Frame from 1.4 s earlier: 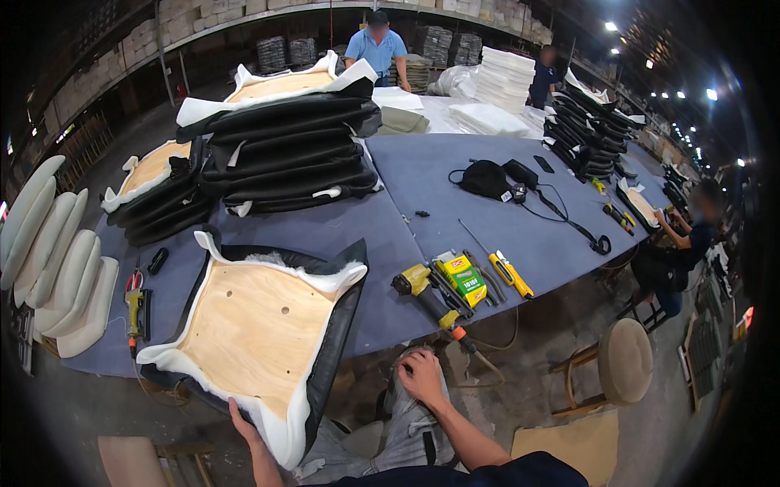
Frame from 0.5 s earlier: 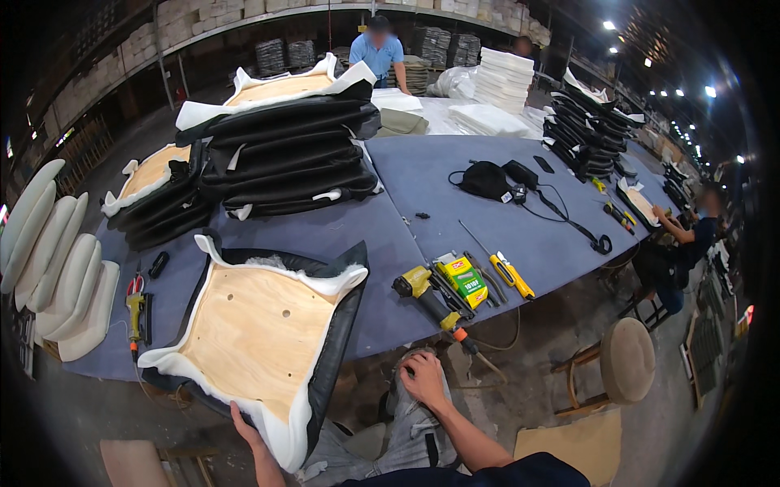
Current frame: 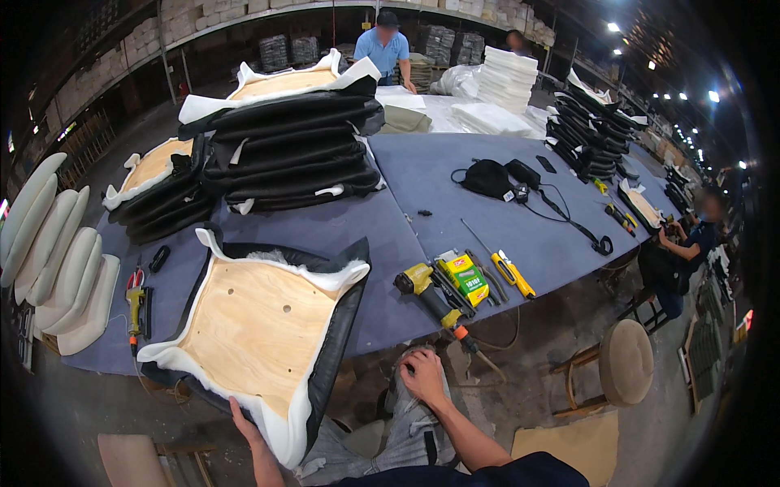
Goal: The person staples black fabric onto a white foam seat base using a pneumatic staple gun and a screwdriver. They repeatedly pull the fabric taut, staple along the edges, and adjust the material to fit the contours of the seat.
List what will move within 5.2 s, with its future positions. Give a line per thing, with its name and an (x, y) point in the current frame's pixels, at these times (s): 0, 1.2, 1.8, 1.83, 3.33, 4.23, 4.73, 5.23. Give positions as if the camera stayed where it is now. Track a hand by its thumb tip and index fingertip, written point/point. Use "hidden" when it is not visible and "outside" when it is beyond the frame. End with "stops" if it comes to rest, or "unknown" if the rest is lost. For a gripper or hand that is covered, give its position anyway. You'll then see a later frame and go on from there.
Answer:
plywood seat base with white foam and black fabric: (258, 330) (258, 337) (254, 314) (250, 315) (260, 332) (259, 333) (262, 333) (269, 332)
left hand: (229, 399)/(239, 389) (228, 401)/(234, 391) (207, 365)/(206, 358) (211, 364)/(203, 356) (352, 356)/(356, 351) (353, 355)/(358, 352) (370, 357)/(363, 350) (383, 378)/(365, 361)
right hand: (403, 367)/(404, 364) (405, 369)/(405, 366) (404, 361)/(402, 359) (398, 348)/(397, 344) (388, 363)/(393, 359) (388, 370)/(399, 371) (383, 370)/(390, 371) (379, 368)/(385, 369)

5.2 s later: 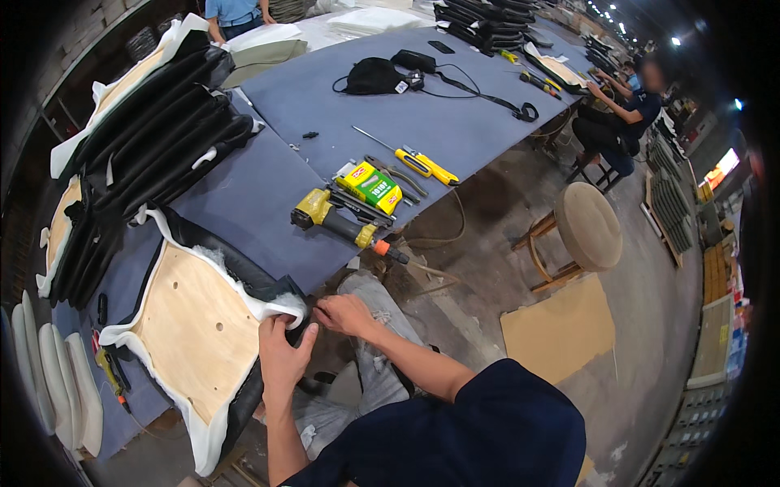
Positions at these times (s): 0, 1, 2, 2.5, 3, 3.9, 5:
left hand: (313, 327)/(290, 315) (308, 296)/(297, 316) (288, 307)/(278, 303) (276, 301)/(262, 300) (278, 287)/(251, 276) (269, 290)/(260, 283) (271, 289)/(262, 297)
right hand: (318, 311)/(325, 310) (326, 311)/(333, 308) (298, 294)/(291, 291) (300, 293)/(295, 288) (285, 283)/(283, 281) stops

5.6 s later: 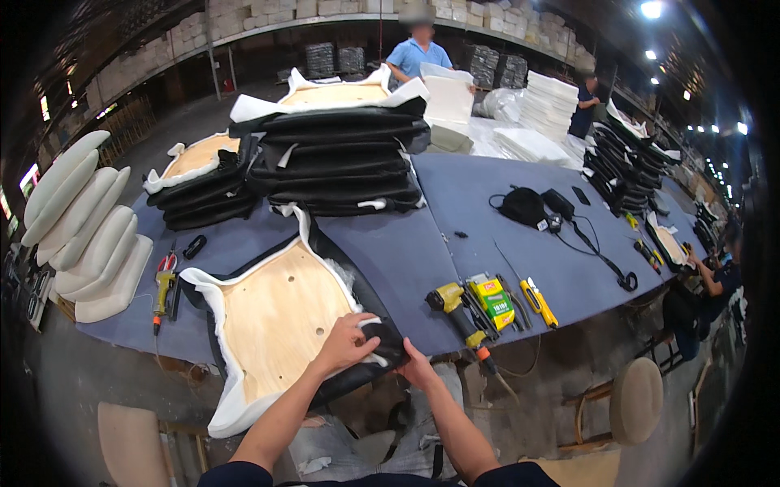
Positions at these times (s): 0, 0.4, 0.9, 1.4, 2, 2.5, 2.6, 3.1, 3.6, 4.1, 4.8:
left hand: (377, 343)/(361, 348) (377, 344)/(358, 349) (382, 348)/(365, 347) (379, 346)/(365, 348) (380, 344)/(366, 347) (380, 344)/(366, 346) (380, 344)/(366, 346) (379, 344)/(365, 345) (376, 341)/(369, 333) (373, 345)/(358, 333) (375, 351)/(372, 346)
right hand: (405, 337)/(384, 340) (403, 340)/(383, 342) (394, 343)/(384, 341) (391, 344)/(382, 342) (389, 345)/(381, 339) (389, 345)/(381, 339) (389, 345)/(381, 339) (391, 342)/(381, 338) (392, 334)/(373, 333) (389, 336)/(370, 336) (389, 341)/(377, 342)

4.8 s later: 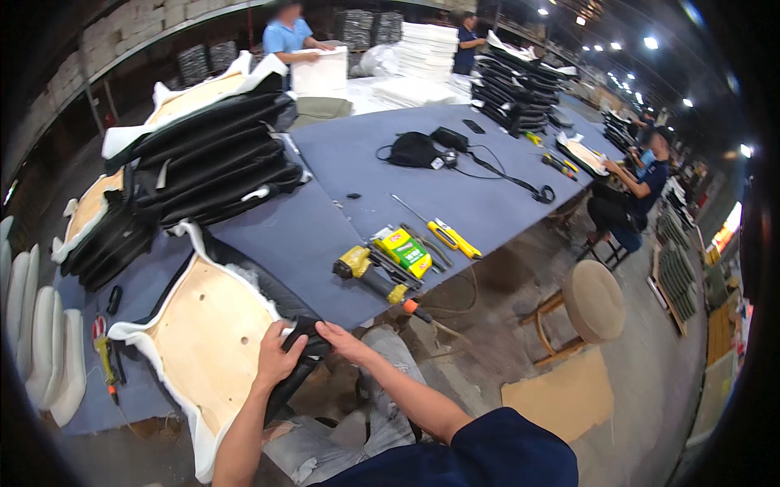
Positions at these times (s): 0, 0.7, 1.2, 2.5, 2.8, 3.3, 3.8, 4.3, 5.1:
yellow and black pneumatic staple gun: (369, 274) (369, 274) (393, 249) (361, 287) (362, 280) (358, 280) (352, 281) (354, 282) (362, 279)
left hand: (305, 339)/(302, 335) (300, 331)/(286, 321) (308, 326)/(296, 321) (283, 306)/(278, 321) stops
right hand: (317, 324)/(307, 330) (344, 286)/(342, 278) (385, 255)/(385, 238) (358, 303)/(353, 284) (360, 295)/(365, 276) stops

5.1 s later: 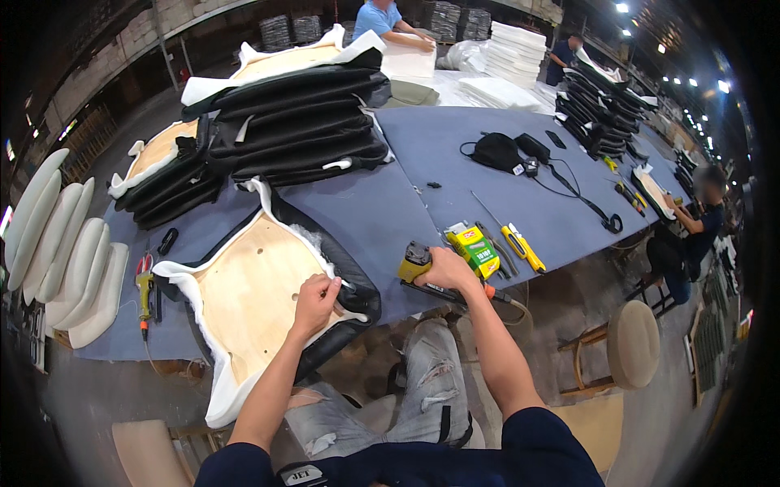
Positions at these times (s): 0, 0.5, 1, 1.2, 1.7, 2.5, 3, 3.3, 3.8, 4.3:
yellow and black pneumatic staple gun: (423, 269) (422, 269) (423, 269) (422, 269) (423, 270) (421, 272) (421, 272) (418, 272) (410, 267) (387, 266)
left hand: (338, 280)/(328, 295) (338, 281)/(328, 296) (340, 281)/(330, 296) (340, 281)/(330, 296) (339, 280)/(328, 296) (338, 281)/(328, 296) (339, 282)/(328, 297) (336, 282)/(326, 296) (330, 280)/(324, 291) (319, 325)/(306, 313)
right hand: (417, 284)/(425, 263) (415, 284)/(428, 264) (416, 284)/(430, 263) (417, 285)/(430, 264) (416, 285)/(429, 264) (414, 286)/(427, 265) (414, 286)/(426, 266) (411, 285)/(420, 263) (412, 277)/(415, 263) (392, 279)/(394, 267)

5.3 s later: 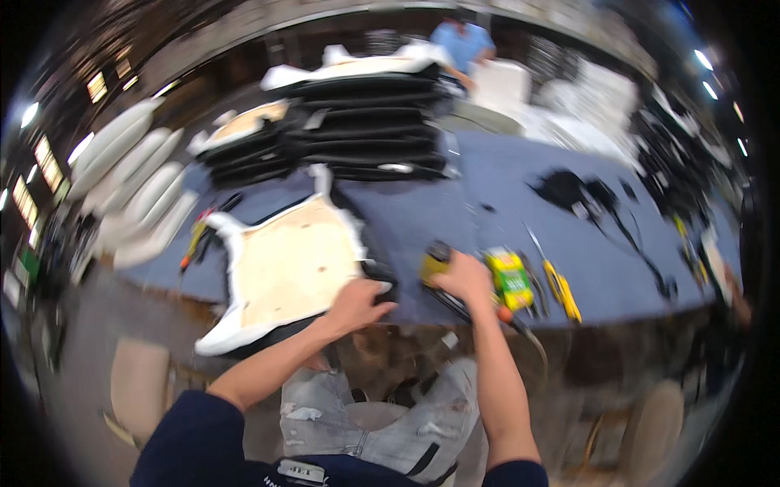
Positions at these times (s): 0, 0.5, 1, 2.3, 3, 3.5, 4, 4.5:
yellow and black pneumatic staple gun: (440, 272) (450, 278) (432, 274) (441, 311) (408, 313) (404, 315) (422, 316) (419, 313)
left hand: (395, 307)/(386, 288) (406, 300)/(396, 285) (395, 297)/(384, 285) (390, 291)/(382, 291) stops
right hand: (435, 279)/(451, 265) (442, 286)/(457, 267) (433, 283)/(445, 269) (429, 316)/(433, 308) (394, 321)/(399, 314) (390, 323)/(396, 317) (406, 324)/(414, 318) (404, 321)/(411, 312)

